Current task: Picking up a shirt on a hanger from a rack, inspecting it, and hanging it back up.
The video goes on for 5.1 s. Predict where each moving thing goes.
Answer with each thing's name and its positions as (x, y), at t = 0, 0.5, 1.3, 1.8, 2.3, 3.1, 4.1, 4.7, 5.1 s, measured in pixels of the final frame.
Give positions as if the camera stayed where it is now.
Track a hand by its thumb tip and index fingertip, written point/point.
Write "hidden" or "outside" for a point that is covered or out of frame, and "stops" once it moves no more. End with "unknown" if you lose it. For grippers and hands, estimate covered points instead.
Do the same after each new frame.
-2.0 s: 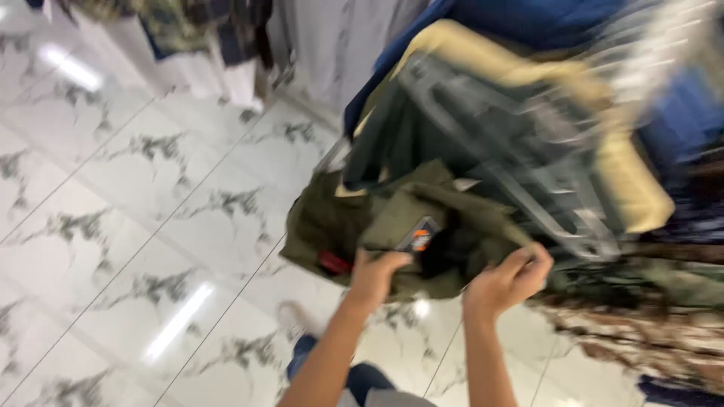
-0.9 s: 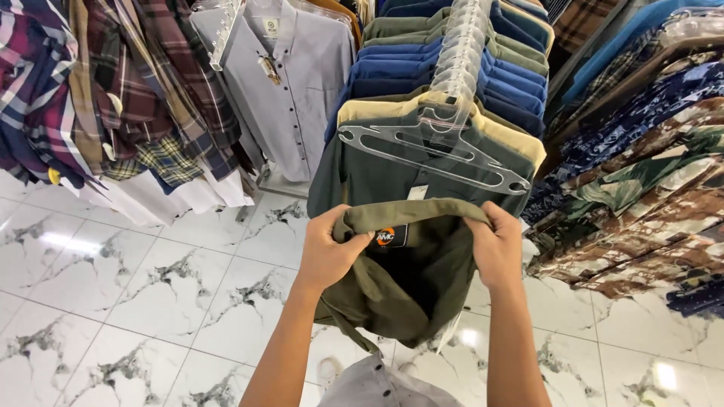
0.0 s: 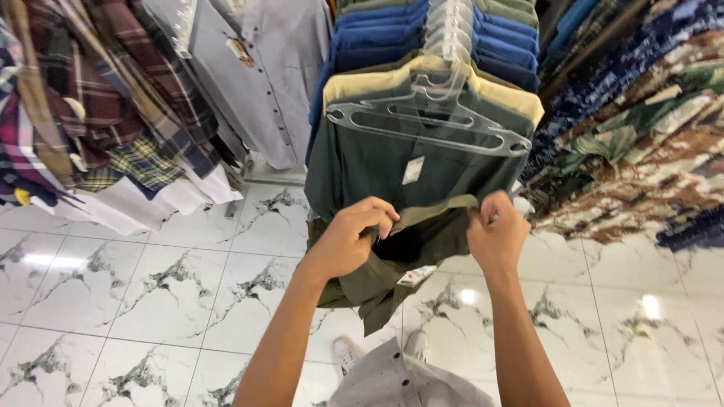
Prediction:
olive green shirt: (402, 254) (404, 236) (420, 244) (430, 245) (411, 246) (417, 237) (394, 233) (390, 205) (400, 182)
clear plastic hanger: (430, 122) (430, 122) (430, 122) (430, 122) (430, 122) (430, 122) (430, 122) (430, 122) (433, 107)
left hand: (362, 227)/(381, 240) (351, 218)/(357, 190) (360, 220)/(379, 208) (372, 241)/(367, 245) (323, 228)/(321, 227) (354, 200)/(366, 189) (368, 180)/(375, 179) (365, 161)/(375, 160) (376, 152)/(390, 139)
right hand: (476, 212)/(485, 221) (478, 222)/(456, 199) (476, 214)/(476, 210) (519, 180)/(508, 187) (515, 195)/(520, 192) (451, 209)/(451, 197) (437, 209)/(445, 210) (434, 182)/(432, 177) (446, 117)/(453, 103)

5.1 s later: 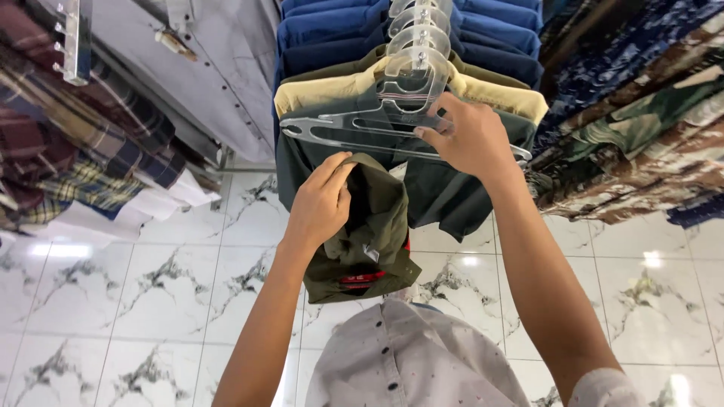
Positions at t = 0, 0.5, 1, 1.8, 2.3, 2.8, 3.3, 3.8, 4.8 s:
olive green shirt: (371, 215) (379, 201) (347, 209) (290, 276) (321, 296) (360, 302) (382, 292) (373, 289) (379, 277)
clear plastic hanger: (404, 127) (401, 121) (471, 162) (396, 252) (404, 271) (416, 259) (433, 246) (409, 268) (374, 230)
left hand: (340, 180)/(356, 163) (333, 180)/(358, 154) (305, 200)/(317, 151) (338, 275)/(368, 258) (269, 236)/(268, 237) (364, 252)/(369, 236) (410, 263)/(410, 236) (362, 263)/(355, 252) (325, 236)/(324, 218)
right hand: (423, 131)/(432, 112) (427, 117)/(416, 112) (504, 174)/(493, 178) (382, 271)/(374, 263) (411, 291)/(410, 283) (424, 278)/(428, 270) (424, 265)/(428, 259) (486, 235)/(487, 220) (532, 231)/(525, 215)

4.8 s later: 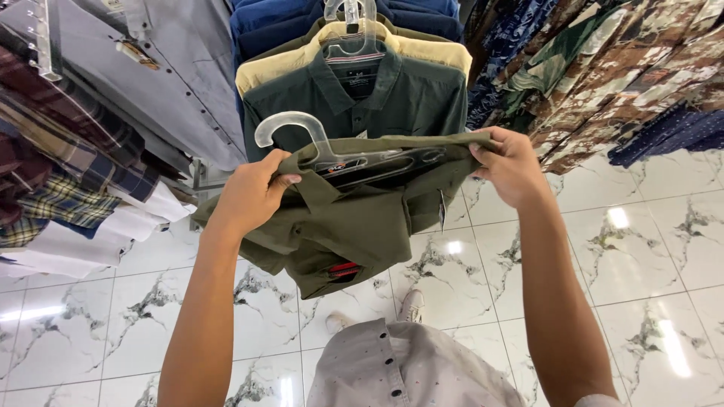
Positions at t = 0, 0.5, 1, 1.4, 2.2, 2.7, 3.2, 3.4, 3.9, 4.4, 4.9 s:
olive green shirt: (351, 209) (347, 204) (351, 177) (366, 149) (356, 150) (362, 158) (360, 171) (363, 175) (355, 170) (357, 150) (365, 148)
clear plastic hanger: (339, 166) (351, 156) (378, 130) (380, 88) (348, 87) stops
left hand: (297, 177)/(295, 165) (313, 165)/(308, 156) (345, 124)/(343, 110) (344, 73)/(339, 61) (288, 122)/(279, 127) (247, 159)/(246, 152) (239, 195)/(235, 195) (236, 212)/(228, 212) (225, 240)/(199, 213) (290, 114)/(271, 79) (265, 102)/(280, 93)
right hand: (471, 147)/(464, 136) (403, 205)/(402, 199) (438, 133)/(434, 123) (437, 95)/(437, 88) (421, 102)/(431, 94) (466, 127)/(477, 126) (472, 166)/(483, 158) (494, 176)/(498, 170) (475, 185)/(473, 181) (435, 89)/(437, 99) (443, 94)/(458, 118)

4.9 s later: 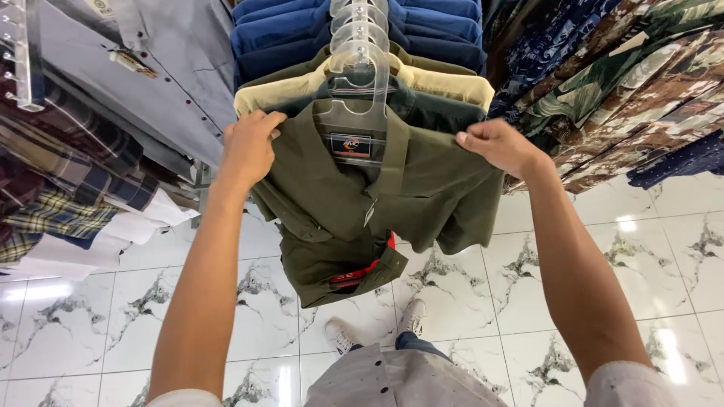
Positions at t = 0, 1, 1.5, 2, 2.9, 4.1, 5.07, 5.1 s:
olive green shirt: (373, 187) (372, 191) (366, 195) (359, 191) (366, 186) (363, 194) (356, 208) (356, 208)
left hand: (267, 131)/(283, 121) (240, 182)/(236, 180) (235, 217)/(234, 213) (236, 260)/(217, 254) (368, 245)/(346, 230) (376, 224)/(371, 221) (390, 285)/(398, 273) (389, 283)/(398, 272)
right hand: (462, 132)/(477, 160) (500, 200)/(503, 188) (494, 223)/(501, 213) (426, 241)/(452, 240) (385, 231)/(387, 238) (360, 269)/(393, 250) (377, 242)/(383, 226) (377, 241)/(383, 225)

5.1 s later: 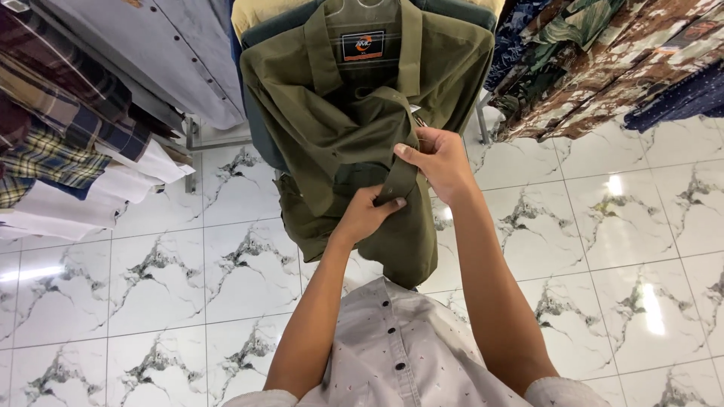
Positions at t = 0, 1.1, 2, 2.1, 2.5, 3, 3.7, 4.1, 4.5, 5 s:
olive green shirt: (368, 119) (356, 127) (358, 140) (363, 142) (382, 152) (394, 162) (382, 148) (375, 142) stops
left hand: (402, 198)/(410, 188) (382, 214)/(387, 184) (367, 228)/(364, 198) (375, 230)/(376, 221) (408, 254)/(409, 241) (419, 261)/(420, 250) (405, 239)/(410, 230) (391, 232)/(395, 225) stops
right hand: (392, 147)/(396, 134) (382, 212)/(382, 190) (394, 229)/(394, 203) (397, 233)/(396, 207) (420, 252)/(422, 234) (432, 258)/(434, 242) (414, 244)/(415, 233) (400, 243)/(405, 229) (398, 242)/(400, 228) (404, 245)/(401, 231)

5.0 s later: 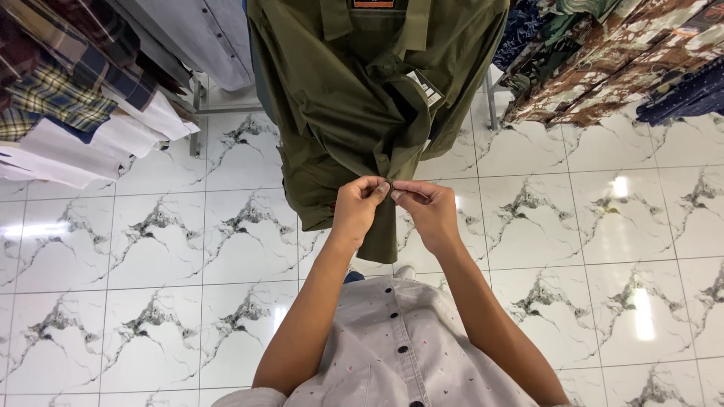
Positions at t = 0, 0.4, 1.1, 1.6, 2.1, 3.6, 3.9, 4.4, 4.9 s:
left hand: (388, 184)/(390, 184) (396, 187)/(395, 190) (389, 187)/(393, 193) (390, 181)/(395, 188) (402, 193)/(407, 193) (391, 192)/(396, 187) (389, 192)/(393, 186) (406, 189)/(398, 182) (392, 186)/(392, 184)
right hand: (396, 197)/(395, 184) (386, 200)/(391, 182) (399, 191)/(397, 184) (398, 184)/(395, 179) (407, 176)/(402, 174) (398, 198)/(400, 192) (399, 199)/(400, 194) (404, 189)/(403, 185) (396, 199)/(400, 185)

